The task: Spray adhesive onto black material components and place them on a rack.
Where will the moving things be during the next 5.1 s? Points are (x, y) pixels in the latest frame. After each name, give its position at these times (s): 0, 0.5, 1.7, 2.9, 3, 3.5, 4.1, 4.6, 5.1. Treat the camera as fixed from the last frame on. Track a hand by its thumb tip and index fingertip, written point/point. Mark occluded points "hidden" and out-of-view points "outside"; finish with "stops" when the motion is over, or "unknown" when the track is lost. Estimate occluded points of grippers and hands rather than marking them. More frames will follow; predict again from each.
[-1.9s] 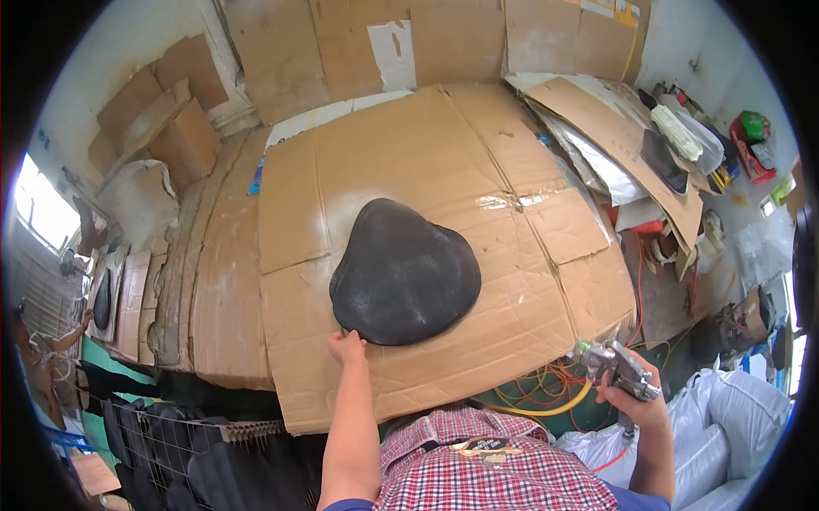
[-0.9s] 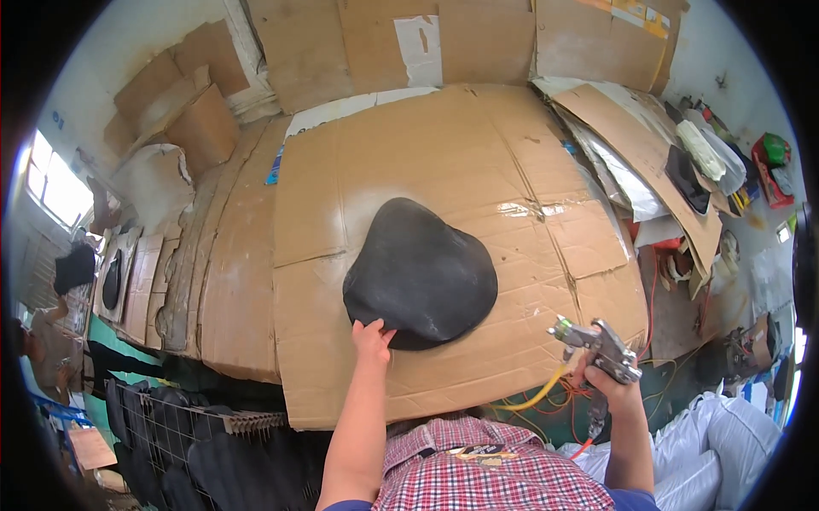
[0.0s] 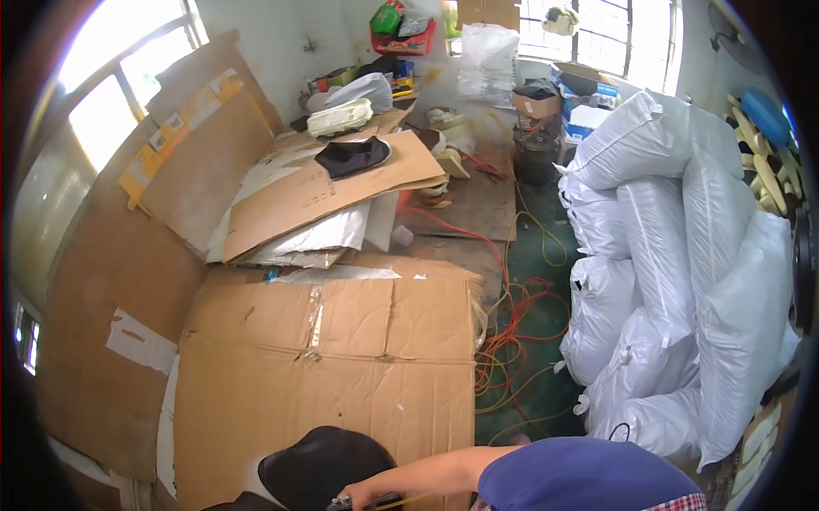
metal spray gun: (340, 503) outside outside outside outside outside (536, 489) (519, 500) outside
right hand: outside outside outside outside outside outside (552, 505)/(513, 493) outside/(493, 496) outside

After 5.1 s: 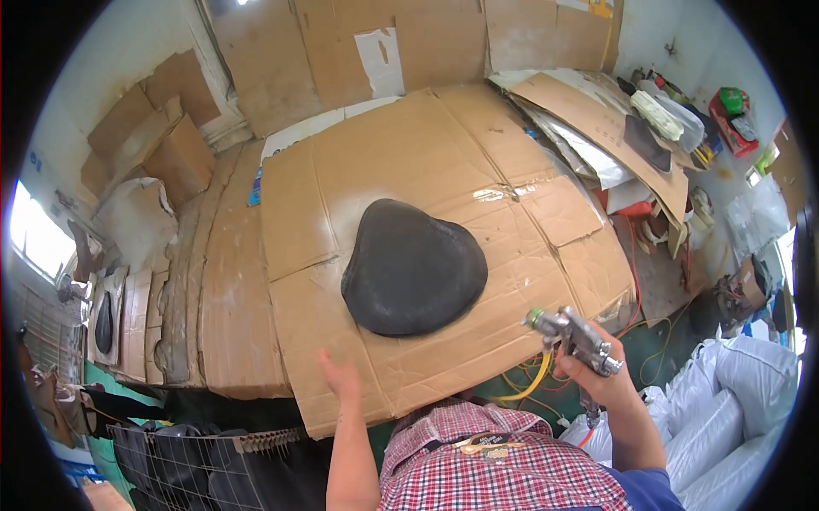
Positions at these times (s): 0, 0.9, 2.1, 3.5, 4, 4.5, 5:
metal spray gun: (576, 339) (613, 336) (562, 321) (498, 341) (610, 338) (574, 338) (580, 381)
black saddle cover: (412, 270) (411, 265) (374, 201) outside stops
left hand: (344, 363)/(322, 350) (362, 320)/(357, 320) (303, 204)/(289, 181) (238, 508)/(224, 510) (268, 381)/(253, 373) (296, 378)/(283, 370) (319, 356)/(311, 348)
right hand: (564, 369)/(562, 327) (601, 367)/(597, 325) (553, 346)/(549, 317) (498, 369)/(482, 331) (592, 367)/(593, 325) (558, 369)/(559, 328) (572, 409)/(568, 364)

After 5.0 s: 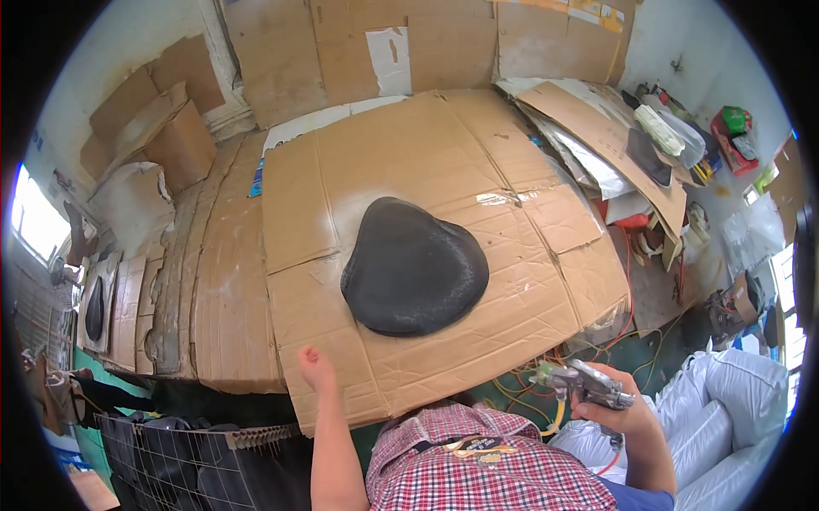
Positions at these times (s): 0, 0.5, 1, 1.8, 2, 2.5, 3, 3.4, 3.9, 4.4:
metal spray gun: (586, 382) (598, 352) (620, 360) (615, 341) (593, 342) (521, 345) (428, 379) (468, 356) (573, 357) (568, 390)
black saddle cover: (413, 270) (416, 267) (418, 268) (415, 266) (417, 240) (245, 323) (216, 490) (220, 472) stops
left hand: (320, 353)/(312, 345) (368, 323)/(357, 313) (370, 313)/(364, 313) (378, 295)/(369, 282) (368, 244)/(358, 225) (171, 353)/(154, 328) outside outside (258, 370)/(235, 364) (298, 353)/(284, 345)
right hand: (578, 410)/(575, 366) (585, 379)/(585, 337) (610, 383)/(607, 343) (602, 365)/(601, 330) (584, 365)/(583, 331) (517, 377)/(506, 347) (442, 402)/(419, 379) (473, 381)/(455, 352) (568, 381)/(563, 343) (561, 416)/(557, 376)

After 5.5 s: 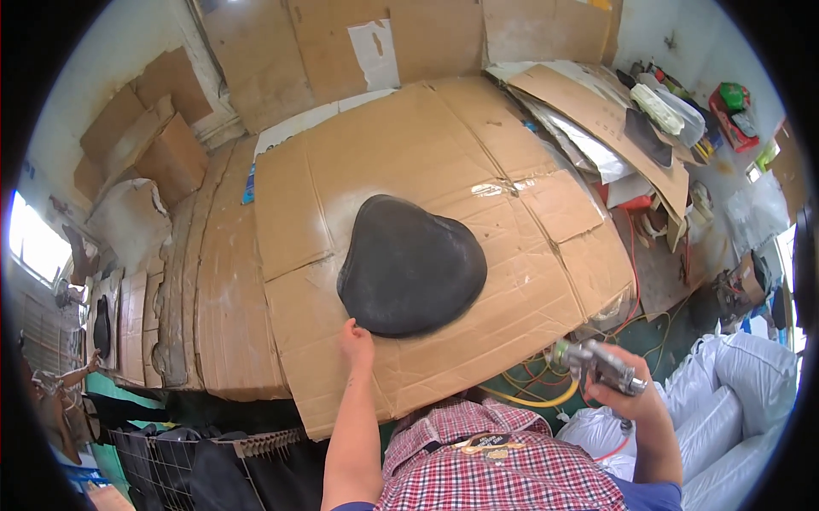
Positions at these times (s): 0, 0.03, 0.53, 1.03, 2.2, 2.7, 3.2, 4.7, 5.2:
metal spray gun: (601, 365) (598, 370) (619, 352) (607, 362) (546, 345) (407, 416) (338, 454) (583, 340) (594, 356)
black saddle cover: (411, 268) (411, 267) (412, 265) (417, 265) (274, 297) outside outside hidden hidden
left hand: (360, 330)/(351, 320) (361, 329)/(351, 319) (366, 321)/(360, 319) (369, 309)/(359, 307) (223, 298)/(209, 276) outside outside (307, 363)/(296, 358) (341, 340)/(333, 334)
right hand: (591, 386)/(591, 345) (592, 389)/(591, 350) (609, 379)/(609, 336) (601, 391)/(597, 348) (540, 377)/(533, 346) (421, 438)/(406, 416) (353, 474)/(330, 445) (569, 369)/(571, 329) (582, 384)/(583, 341)

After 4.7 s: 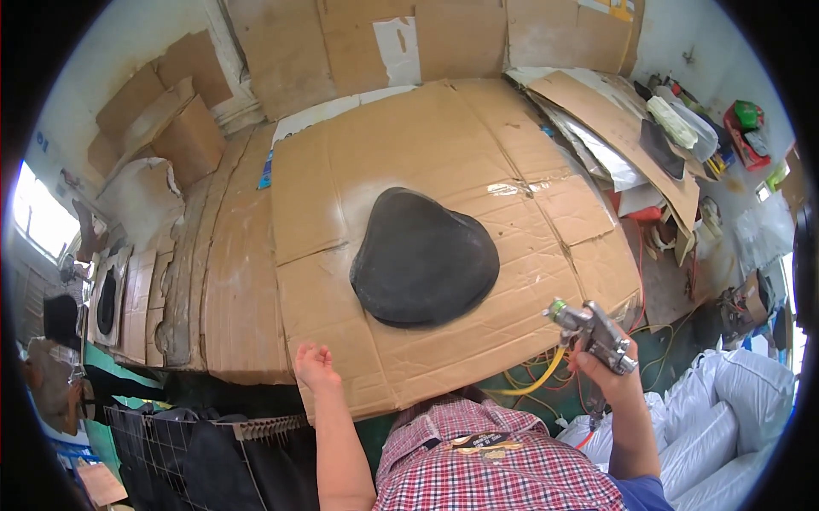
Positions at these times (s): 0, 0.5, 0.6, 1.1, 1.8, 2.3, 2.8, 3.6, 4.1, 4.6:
metal spray gun: (594, 333) (604, 349) (608, 330) (598, 355) (611, 351) (586, 311) (538, 332) (373, 390) (327, 411) (320, 428)
black saddle cover: (422, 259) (422, 259) (422, 259) (421, 259) (422, 257) (413, 205) (285, 251) (124, 444) (169, 471) (176, 473)
left hand: (314, 349)/(302, 344) (348, 329)/(341, 323) (358, 319)/(351, 312) (373, 306)/(366, 302) (378, 296)/(366, 294) (368, 179)/(359, 163) (220, 248)/(221, 239) (128, 478)/(117, 476) (181, 493)/(178, 495) outside
right hand: (579, 361)/(582, 322) (592, 377)/(593, 334) (595, 362)/(597, 319) (595, 380)/(590, 340) (604, 375)/(600, 337) (575, 334)/(574, 307) (528, 354)/(524, 324) (381, 414)/(366, 387) (339, 434)/(322, 407) (329, 444)/(320, 427)

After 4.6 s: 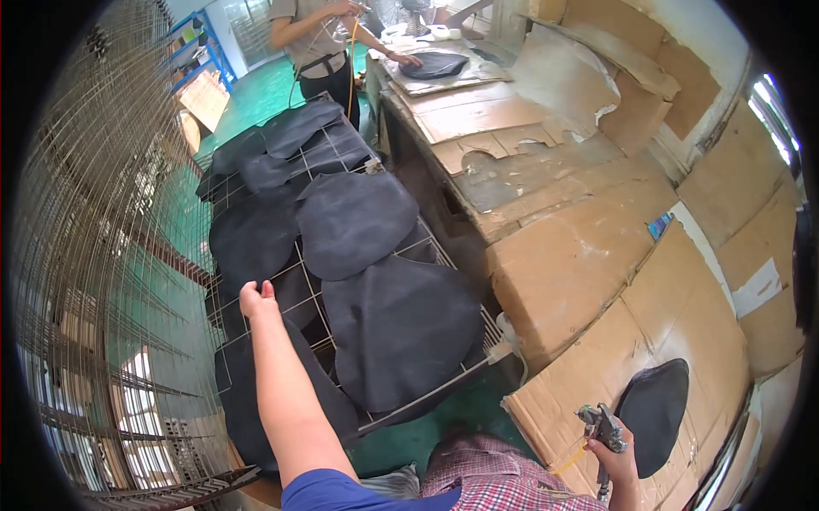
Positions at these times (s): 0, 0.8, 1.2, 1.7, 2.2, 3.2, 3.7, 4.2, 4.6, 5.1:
metal spray gun: (601, 428) (578, 427) (577, 428) (581, 428) (617, 440) outside outside outside outside outside
left hand: (254, 279)/(252, 280) (223, 309)/(217, 307) (376, 385)/(365, 383) (221, 446)/(192, 452) (318, 401)/(269, 388) (606, 376)/(610, 363) (600, 383)/(602, 374) (616, 391)/(618, 385) (627, 387)/(629, 377) (635, 386)/(633, 380)
right hand: (591, 442)/(597, 425) (566, 447)/(573, 422) (567, 446)/(574, 424) (569, 445)/(573, 423) (606, 455)/(614, 430) outside outside outside outside outside

